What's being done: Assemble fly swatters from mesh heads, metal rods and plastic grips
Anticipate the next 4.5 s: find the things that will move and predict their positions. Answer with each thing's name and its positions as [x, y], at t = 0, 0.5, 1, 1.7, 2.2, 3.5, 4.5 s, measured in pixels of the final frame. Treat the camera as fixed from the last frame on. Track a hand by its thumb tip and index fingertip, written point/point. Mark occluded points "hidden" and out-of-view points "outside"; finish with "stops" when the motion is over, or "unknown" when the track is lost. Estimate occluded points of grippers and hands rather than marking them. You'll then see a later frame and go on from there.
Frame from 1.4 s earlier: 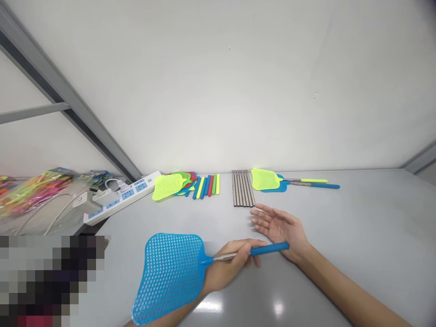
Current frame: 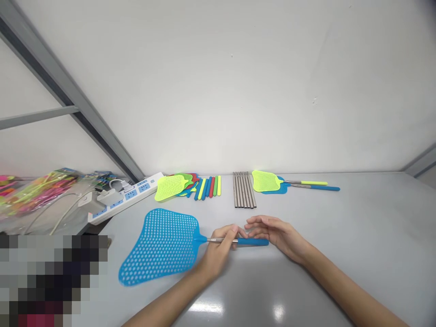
blue fly swatter with metal rod and blue grip: [200, 239] [197, 233] [209, 208] [211, 205] [216, 209] [218, 212] [217, 214]
left hand: [237, 226]/[249, 236] [236, 221]/[243, 233] [213, 206]/[225, 205] [211, 204]/[225, 200] [214, 204]/[225, 200] [216, 206]/[226, 205] [216, 208]/[220, 214]
right hand: [265, 219]/[251, 222] [256, 234]/[252, 246] [258, 232]/[250, 228] [258, 228]/[248, 235] [265, 222]/[256, 231] [265, 224]/[258, 231] [260, 227]/[254, 238]

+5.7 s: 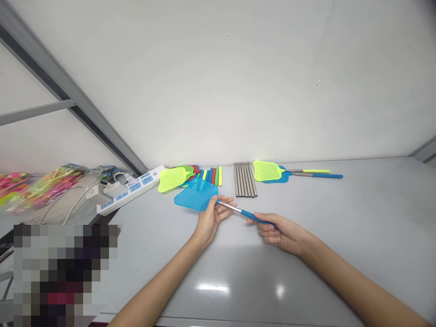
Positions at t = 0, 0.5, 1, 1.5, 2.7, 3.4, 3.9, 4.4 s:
blue fly swatter with metal rod and blue grip: [217, 201] [230, 185] [239, 190] [254, 206] [235, 196] [237, 195] [236, 194] [234, 190]
left hand: [218, 196]/[225, 199] [199, 186]/[204, 185] [210, 191]/[215, 187] [234, 210]/[239, 201] [222, 202]/[223, 196] [221, 199]/[222, 194] [220, 199]/[222, 193] [218, 197]/[220, 191]
right hand: [258, 214]/[253, 222] [276, 196]/[274, 200] [294, 181]/[284, 182] [301, 178]/[290, 182] [274, 150]/[280, 166] [272, 161]/[279, 175] [283, 150]/[274, 166] [285, 150]/[266, 155]

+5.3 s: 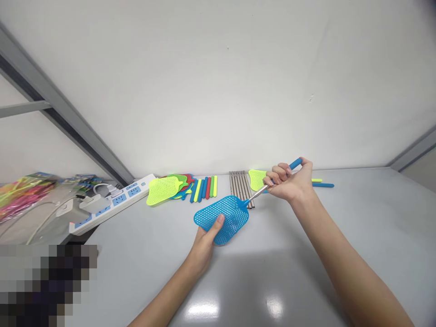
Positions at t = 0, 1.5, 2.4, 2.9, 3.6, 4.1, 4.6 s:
blue fly swatter with metal rod and blue grip: [245, 203] [247, 198] [256, 190] [256, 192] [256, 208] [257, 205] [259, 199]
left hand: [220, 216]/[222, 205] [226, 216]/[234, 211] [224, 218]/[231, 231] [224, 218]/[228, 232] [235, 232]/[240, 241] [240, 244]/[246, 229] [243, 251]/[250, 252]
right hand: [300, 158]/[292, 174] [303, 155]/[290, 167] [315, 153]/[302, 162] [312, 151]/[299, 162] [292, 149]/[286, 161] [293, 150]/[288, 160] [298, 149]/[293, 159]

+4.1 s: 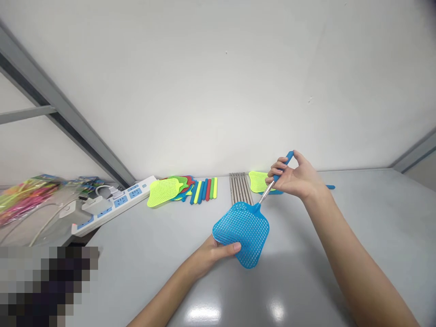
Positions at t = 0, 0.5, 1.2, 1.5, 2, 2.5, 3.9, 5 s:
blue fly swatter with metal rod and blue grip: [257, 207] [259, 201] [254, 192] [256, 195] [256, 194] [255, 192] [257, 204] [278, 193]
left hand: [240, 246]/[246, 231] [243, 253]/[250, 255] [235, 228]/[246, 233] [238, 230]/[245, 252] [238, 230]/[244, 250] [229, 224]/[238, 215] [226, 222]/[246, 220] [242, 237]/[254, 244]
right hand: [292, 151]/[288, 162] [298, 151]/[293, 160] [308, 139]/[284, 158] [315, 137]/[285, 156] [296, 139]/[283, 159] [307, 148]/[284, 157] [263, 158]/[258, 159] [284, 145]/[282, 145]

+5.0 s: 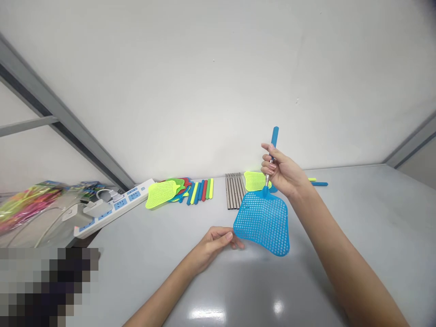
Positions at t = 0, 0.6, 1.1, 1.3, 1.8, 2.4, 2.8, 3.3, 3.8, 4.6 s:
blue fly swatter with metal rod and blue grip: [266, 191] [313, 171] [282, 177] [273, 176] [244, 200] [249, 206] [251, 208] [254, 213] [251, 207] [240, 193]
left hand: [233, 233]/[244, 240] [233, 231]/[246, 231] [231, 229]/[245, 229] [229, 227]/[244, 230] [227, 225]/[233, 213] [233, 230]/[243, 224] [235, 233]/[246, 233] [238, 240]/[246, 246] [231, 231]/[241, 227] [213, 216]/[222, 227]
right hand: [270, 146]/[268, 146] [349, 130]/[351, 128] [337, 125]/[320, 140] [327, 124]/[314, 146] [279, 142]/[263, 156] [283, 136]/[276, 163] [291, 132]/[285, 165] [284, 139]/[284, 168] [288, 143]/[285, 168] [279, 161]/[279, 170]

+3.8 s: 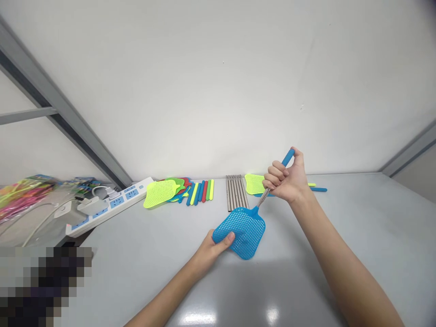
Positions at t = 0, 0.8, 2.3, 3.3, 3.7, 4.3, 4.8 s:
blue fly swatter with metal rod and blue grip: [255, 211] [243, 196] [237, 195] [246, 182] [278, 179] [273, 181] [274, 183]
left hand: [234, 234]/[243, 231] [216, 218]/[224, 230] [207, 213]/[214, 225] [197, 210]/[209, 209] [205, 212]/[216, 216] [212, 216]/[222, 221] [214, 216]/[223, 218]
right hand: [294, 148]/[290, 172] [283, 165]/[284, 174] [262, 179]/[257, 179] [255, 177]/[256, 178] [286, 175]/[286, 176] [277, 175]/[276, 175] [278, 179]/[277, 182]

